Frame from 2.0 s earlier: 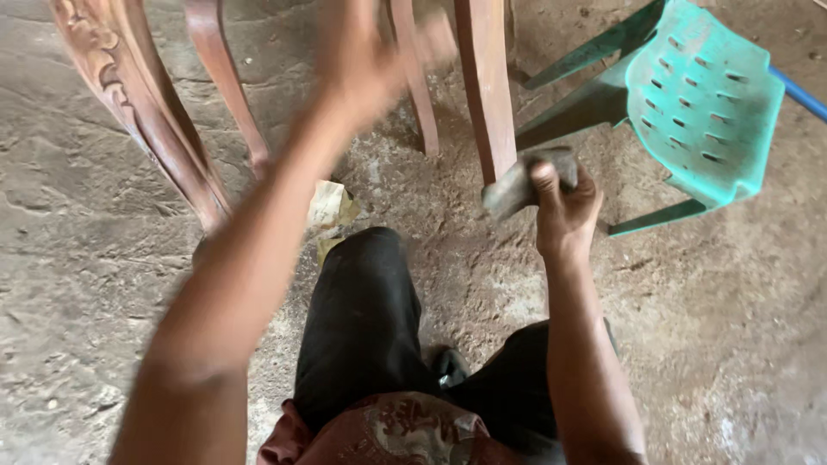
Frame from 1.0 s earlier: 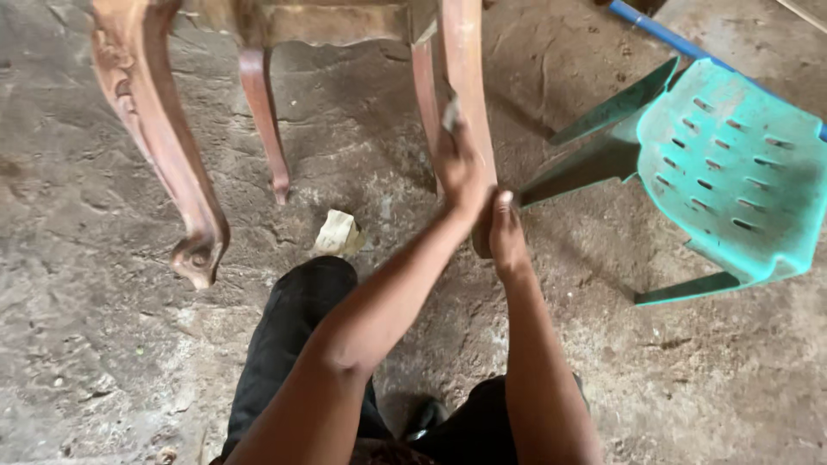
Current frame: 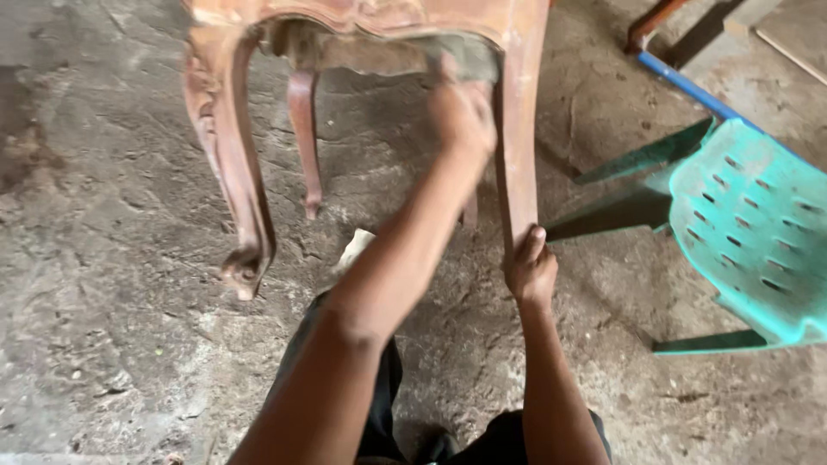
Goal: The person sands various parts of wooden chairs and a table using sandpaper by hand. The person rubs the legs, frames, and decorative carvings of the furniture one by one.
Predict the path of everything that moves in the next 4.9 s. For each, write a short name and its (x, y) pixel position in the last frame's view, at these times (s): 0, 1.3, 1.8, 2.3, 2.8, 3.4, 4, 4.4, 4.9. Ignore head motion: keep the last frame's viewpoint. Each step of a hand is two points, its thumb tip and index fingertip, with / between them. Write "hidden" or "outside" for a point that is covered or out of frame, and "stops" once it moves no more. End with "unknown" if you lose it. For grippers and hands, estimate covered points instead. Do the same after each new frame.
carved wooden chair: (375, 21) outside outside outside outside outside outside outside outside
folded yellow-gray sandpaper: (463, 59) (520, 9) (496, 68) (503, 160) (503, 42) (520, 76) (512, 56) (512, 40) (512, 0)
left hand: (429, 80)/(451, 73) (514, 64)/(541, 32) (511, 103)/(524, 72) (478, 94)/(472, 69) outside/(363, 9) outside outside/(360, 9) outside outside/(354, 6)
right hand: (542, 223)/(514, 241) (531, 218)/(517, 225) (530, 215)/(517, 221) (516, 161)/(514, 146) (475, 60)/(485, 27) (492, 88)/(528, 55) (490, 72)/(533, 14) (487, 54)/(531, 5) (487, 11)/outside

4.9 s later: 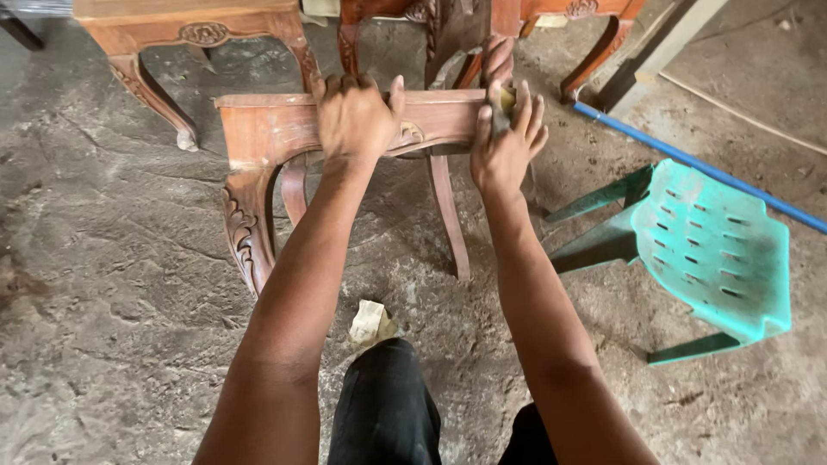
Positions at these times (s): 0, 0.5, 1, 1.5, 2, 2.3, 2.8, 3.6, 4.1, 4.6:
carved wooden chair: (394, 116) (392, 109) (404, 109) (420, 118) (427, 105) (425, 104) (429, 107) (418, 104) stops
folded yellow-gray sandpaper: (503, 106) (446, 134) (545, 285) (499, 299) (382, 151) (393, 111) (408, 137) (409, 127) (410, 115) (406, 117)
left hand: (399, 78)/(368, 122) (398, 75)/(383, 85) (426, 109)/(383, 70) (518, 308)/(488, 263) (370, 137)/(374, 119) (395, 116)/(394, 84) (420, 107)/(416, 89) (451, 136)/(447, 136) (454, 133)/(477, 118) (410, 117)/(410, 111)
right hand: (485, 117)/(490, 93) (433, 149)/(432, 117) (539, 283)/(540, 273) (497, 310)/(494, 287) (534, 263)/(572, 237) (534, 265)/(569, 239) (532, 265)/(562, 244) (528, 268)/(556, 254) (528, 268)/(554, 258) (526, 269)/(552, 264)

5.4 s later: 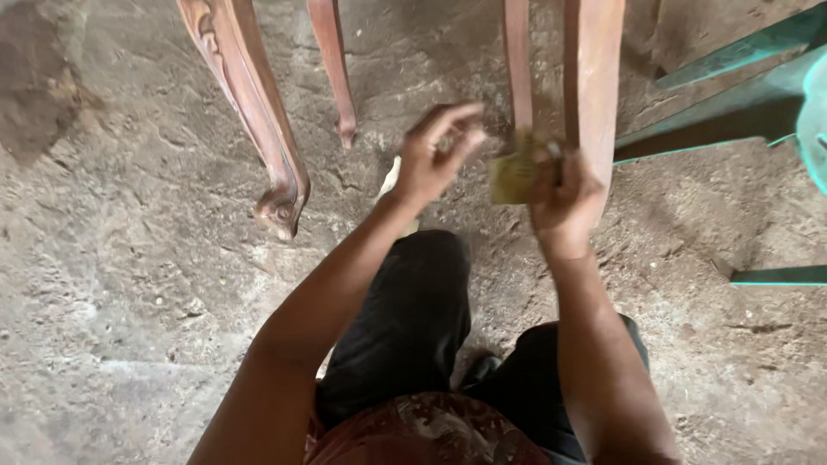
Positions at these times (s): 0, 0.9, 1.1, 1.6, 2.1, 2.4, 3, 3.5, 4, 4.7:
carved wooden chair: (588, 39) (588, 39) (588, 39) (588, 39) (588, 39) (588, 39) (588, 39) (588, 39) (588, 39) outside
folded yellow-gray sandpaper: (519, 177) (530, 193) (510, 187) (501, 202) (670, 184) outside outside outside outside outside
bunch of spare sandpaper sheets: (393, 183) (400, 208) (413, 233) (419, 175) outside hidden outside outside outside hidden
left hand: (473, 137)/(467, 115) (377, 201)/(374, 194) (407, 239)/(404, 220) (400, 201)/(398, 192) outside outside outside outside outside outside
right hand: (537, 151)/(543, 137) (550, 178)/(551, 176) (533, 172)/(529, 170) (527, 197)/(528, 186) (726, 170)/(658, 97) outside outside outside outside outside

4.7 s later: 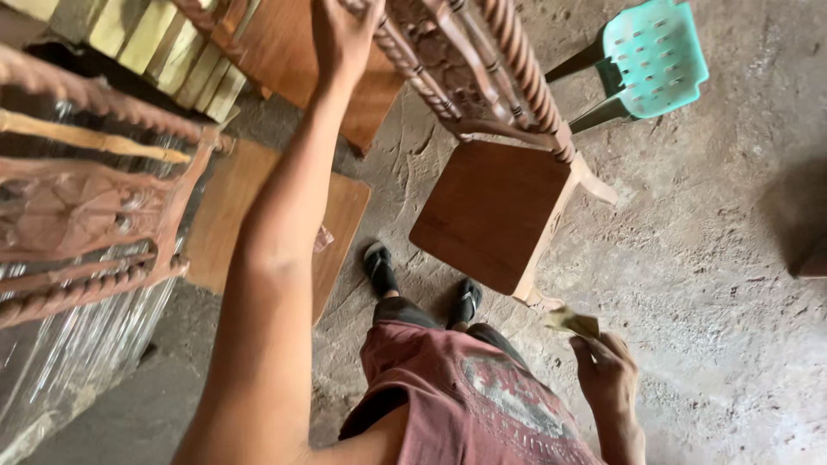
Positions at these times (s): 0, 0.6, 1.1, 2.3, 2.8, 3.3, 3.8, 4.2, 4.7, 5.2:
carved wooden chair: (498, 181) (463, 174) (501, 152) hidden (519, 89) (543, 61) (471, 85) (471, 66) (455, 106) (445, 107)
folded yellow-gray sandpaper: (572, 322) (605, 325) (657, 232) (693, 104) (630, 147) (573, 57) outside outside outside outside
left hand: (377, 24)/outside (420, 39)/(391, 7) (405, 55)/(375, 33) unknown
right hand: (580, 344)/(580, 327) (616, 334)/(615, 325) (662, 237)/(652, 223) (695, 103)/(687, 103) (635, 147)/(622, 139) (574, 56)/(554, 49) outside outside outside outside

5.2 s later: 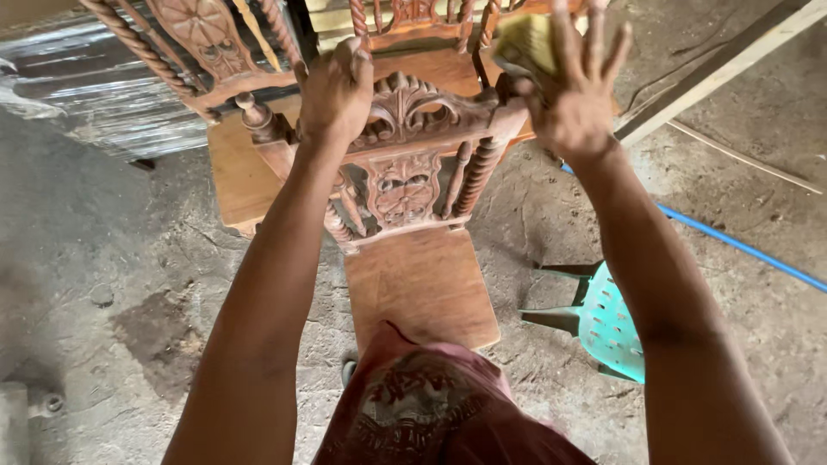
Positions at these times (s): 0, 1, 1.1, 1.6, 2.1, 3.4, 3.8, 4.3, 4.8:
carved wooden chair: (411, 248) (454, 228) (464, 229) (494, 205) (482, 195) (447, 231) (419, 266) (378, 319) (386, 299)
folded yellow-gray sandpaper: (530, 45) (516, 176) (517, 169) (520, 153) (520, 158) (510, 192) (582, 342) (495, 424) outside
left hand: (359, 56)/(361, 48) (354, 48)/(366, 48) (357, 57)/(371, 58) (371, 49)/(382, 42) (368, 44)/(379, 47) (344, 55)/(331, 65) unknown
right hand: (524, 81)/(531, 51) (516, 170)/(515, 164) (519, 165)/(509, 165) (518, 163)/(498, 177) (510, 175)/(494, 182) (513, 196)/(505, 212) (588, 347)/(593, 348) (493, 423)/(499, 417) (472, 44)/outside

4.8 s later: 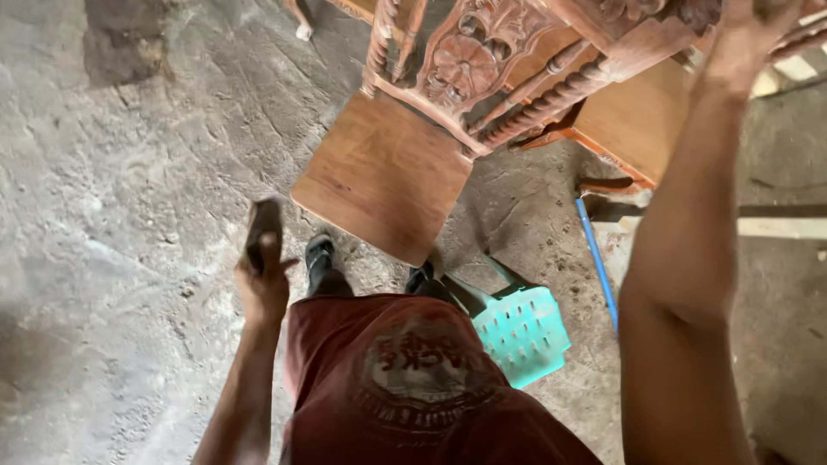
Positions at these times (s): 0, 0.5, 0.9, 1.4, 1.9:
carved wooden chair: (403, 139) (424, 166) (435, 178) (442, 186) (456, 197)
folded yellow-gray sandpaper: (264, 230) (306, 256) (344, 230) (512, 233) (526, 243)
left hand: (272, 242)/(280, 235) (301, 259)/(308, 257) (348, 240)/(354, 221) (523, 242)/(529, 229) (544, 242)/(546, 248)
right hand: outside (719, 29)/(720, 44) (786, 162)/(790, 166) (701, 208)/(723, 204) (766, 256)/(780, 254)

